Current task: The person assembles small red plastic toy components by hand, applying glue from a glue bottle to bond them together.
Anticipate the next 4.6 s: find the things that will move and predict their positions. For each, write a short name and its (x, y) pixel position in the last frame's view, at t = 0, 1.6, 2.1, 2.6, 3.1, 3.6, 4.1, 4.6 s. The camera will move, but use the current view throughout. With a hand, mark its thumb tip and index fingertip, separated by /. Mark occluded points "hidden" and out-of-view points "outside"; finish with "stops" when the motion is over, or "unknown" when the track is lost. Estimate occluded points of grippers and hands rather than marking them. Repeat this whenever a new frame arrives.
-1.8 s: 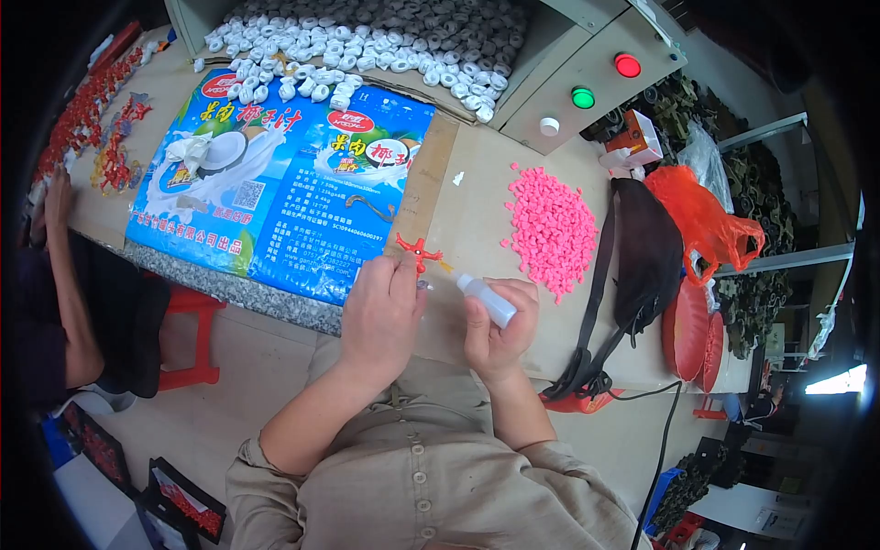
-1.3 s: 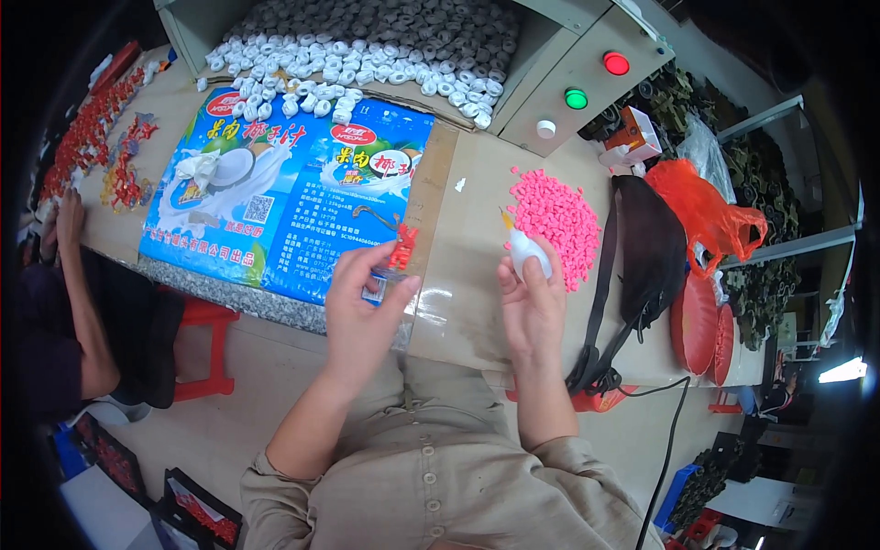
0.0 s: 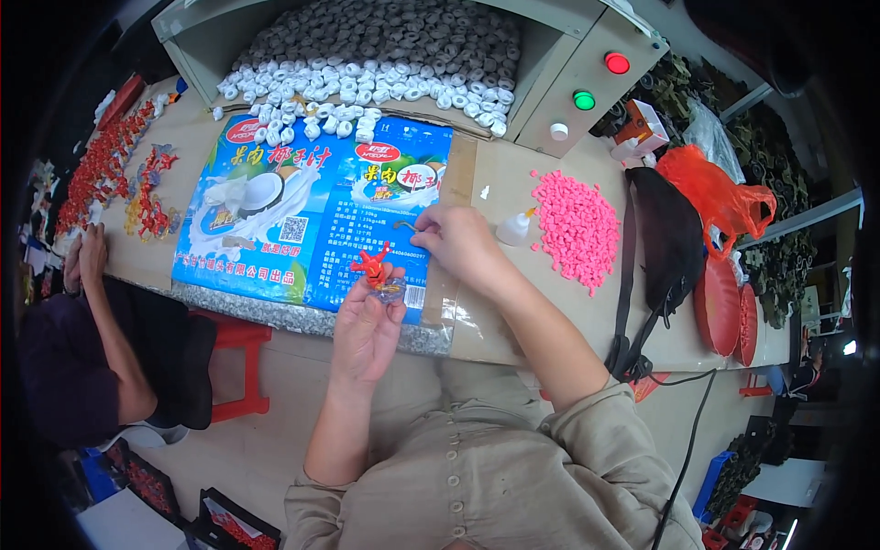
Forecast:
red plastic toy figure: (373, 268) (404, 264) (426, 265) (445, 273) (445, 278) (443, 279) (438, 286) (435, 285)
curved translucent yellow plastic piece: (408, 227) (502, 293) (477, 291) (430, 294) (428, 294) (427, 296) (421, 302) (418, 298)
left hand: (371, 301)/(383, 268) (401, 288)/(405, 258) (421, 295)/(428, 264) (439, 306)/(437, 274) (444, 314)/(440, 278) (443, 313)/(441, 280) (442, 314)/(442, 291) (438, 308)/(438, 289)
right hand: (421, 242)/(422, 225) (539, 287)/(535, 276) (508, 295)/(497, 287) (469, 295)/(464, 290) (465, 302)/(463, 294) (465, 301)/(466, 292) (463, 307)/(466, 299) (460, 307)/(460, 296)

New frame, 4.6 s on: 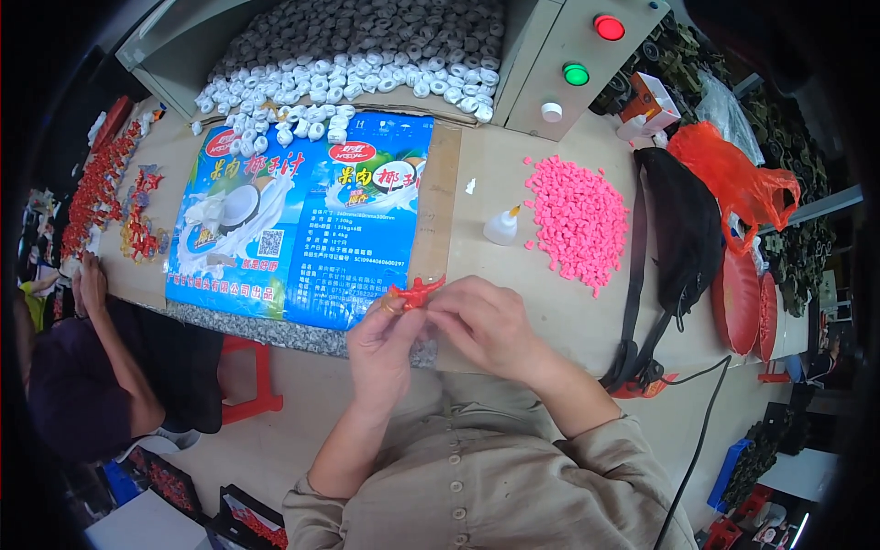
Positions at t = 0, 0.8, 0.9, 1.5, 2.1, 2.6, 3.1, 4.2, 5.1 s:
red plastic toy figure: (415, 294) (421, 286) (425, 284) (429, 273) (408, 266) (428, 277) (423, 286) (397, 300) (393, 288)
curved translucent yellow plastic piece: (399, 308) (402, 299) (406, 298) (412, 285) (392, 280) (411, 290) (420, 305) (413, 296) (410, 284)
left hand: (420, 319)/(419, 298) (421, 307)/(419, 289) (425, 306)/(422, 288) (428, 297)/(427, 279) (413, 287)/(413, 272) (429, 299)/(427, 279) (411, 314)/(418, 291) (411, 315)/(377, 275) (403, 294)/(404, 276)
right hand: (440, 318)/(439, 307) (446, 304)/(446, 307) (448, 304)/(448, 307) (450, 302)/(453, 301) (447, 297)/(451, 281) (445, 302)/(448, 290) (449, 299)/(445, 289) (440, 309)/(435, 292) (427, 293)/(428, 289)

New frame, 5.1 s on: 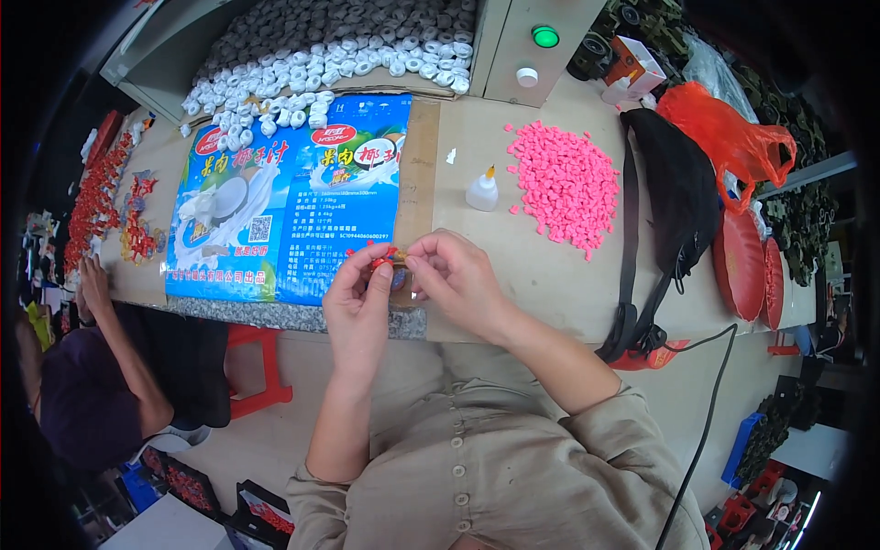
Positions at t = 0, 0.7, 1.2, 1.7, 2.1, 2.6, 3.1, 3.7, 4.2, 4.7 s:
red plastic toy figure: (378, 261) (385, 263) (389, 264) (389, 265) (392, 267) (392, 268) (377, 269) (403, 272) (405, 265) (393, 243)
curved translucent yellow plastic piece: (396, 257) (403, 258) (406, 261) (408, 262) (407, 260) (407, 261) (399, 273) (406, 266) (418, 263) (384, 262)
left hand: (389, 266)/(389, 248) (398, 267)/(398, 248) (401, 273)/(405, 256) (402, 275)/(405, 257) (404, 273)/(404, 252) (403, 275)/(405, 255) (395, 280)/(363, 240) (414, 282)/(376, 233) (411, 281)/(392, 254) (386, 267)/(393, 241)
right hand: (412, 264)/(414, 260) (416, 268)/(425, 261) (415, 272)/(426, 266) (415, 274)/(427, 268) (417, 270)/(426, 263) (415, 275)/(427, 267) (433, 264)/(426, 250) (423, 261)/(400, 253) (425, 266)/(409, 247) (412, 283)/(413, 268)

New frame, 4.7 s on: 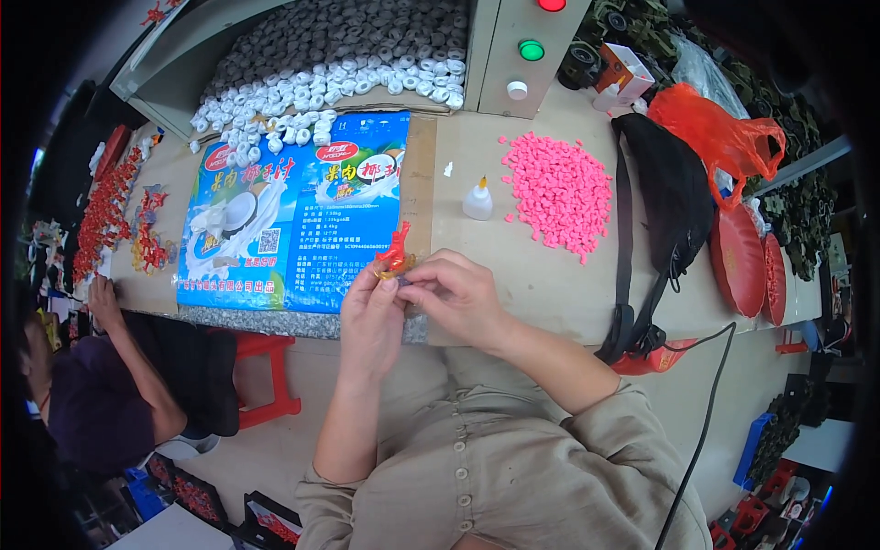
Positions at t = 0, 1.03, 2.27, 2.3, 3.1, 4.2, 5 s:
red plastic toy figure: (395, 253) (403, 244) (395, 252) (398, 254) (403, 293) (407, 313) (410, 321)
curved translucent yellow plastic piece: (386, 271) (402, 266) (392, 271) (392, 272) (393, 306) (390, 322) (387, 327)
left hand: (388, 275)/(395, 251) (373, 275)/(385, 256) (399, 285)/(403, 266) (402, 287)/(404, 266) (406, 315)/(399, 284) (412, 335)/(406, 311) (415, 338)/(407, 317)
right hand: (414, 290)/(414, 276) (420, 275)/(415, 275) (417, 274)/(414, 270) (417, 274)/(414, 268) (421, 314)/(411, 284) (420, 327)/(416, 300) (418, 330)/(418, 304)

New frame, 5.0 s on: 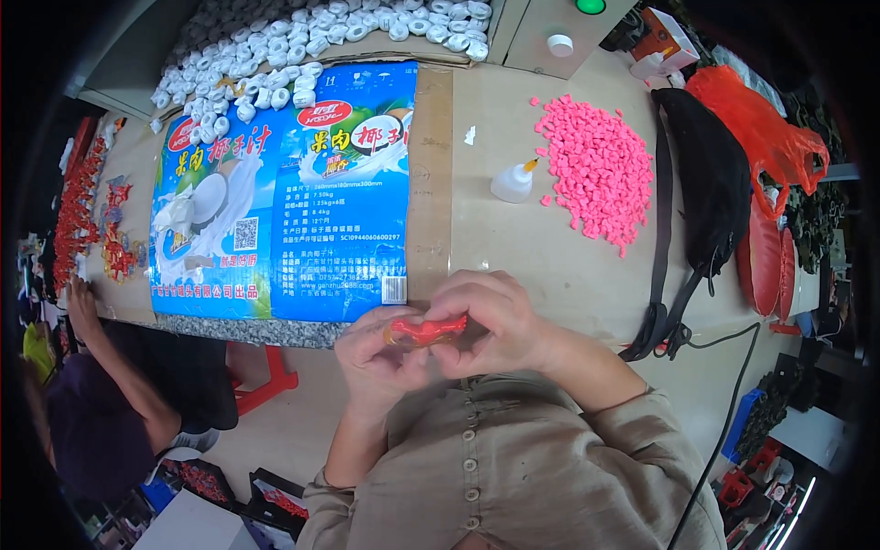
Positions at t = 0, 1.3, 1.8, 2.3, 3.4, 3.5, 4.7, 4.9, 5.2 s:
red plastic toy figure: (429, 330) (431, 327) (407, 313) (397, 316) (406, 288) (405, 287) (402, 286) (394, 277) (395, 281)
curved translucent yellow plastic piece: (401, 338) (406, 338) (398, 327) (396, 333) (405, 313) (405, 313) (394, 301) stops
left hand: (434, 347)/(422, 320) (431, 343)/(424, 320) (411, 338)/(407, 314) (375, 324)/(393, 290) (388, 295)/(419, 286) (387, 296)/(418, 286) (399, 311)/(398, 289) (406, 305)/(395, 286) (406, 307)/(391, 288)
right hand: (439, 341)/(441, 316) (441, 343)/(440, 314) (439, 343)/(423, 308) (429, 334)/(413, 311) (425, 302)/(424, 298) (425, 301)/(424, 298) (424, 308)/(415, 296) (428, 306)/(431, 290) (434, 309)/(436, 292)

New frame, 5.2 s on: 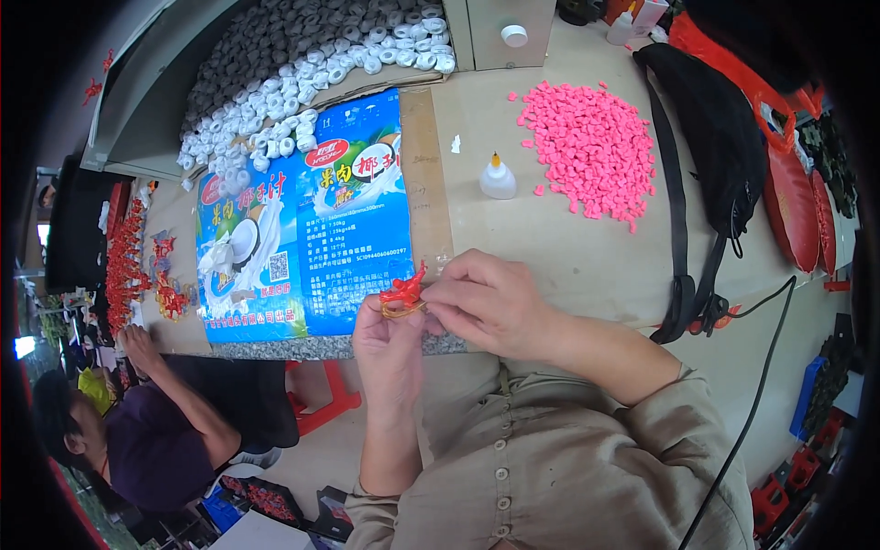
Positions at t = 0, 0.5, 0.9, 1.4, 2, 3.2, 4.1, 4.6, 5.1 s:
red plastic toy figure: (406, 290) (408, 294) (413, 297) (413, 301) (416, 307) (426, 314) stops
curved translucent yellow plastic piece: (400, 311) (401, 315) (403, 316) (402, 318) (403, 323) (409, 327) stops
left hand: (418, 313)/(403, 297) (422, 314)/(407, 300) (422, 317)/(407, 305) (419, 320)/(407, 293) (424, 329)/(415, 307) (432, 336)/(423, 312) stops
right hand: (442, 312)/(441, 296) (447, 316)/(443, 301) (450, 324)/(443, 309) (445, 325)/(445, 314) stops

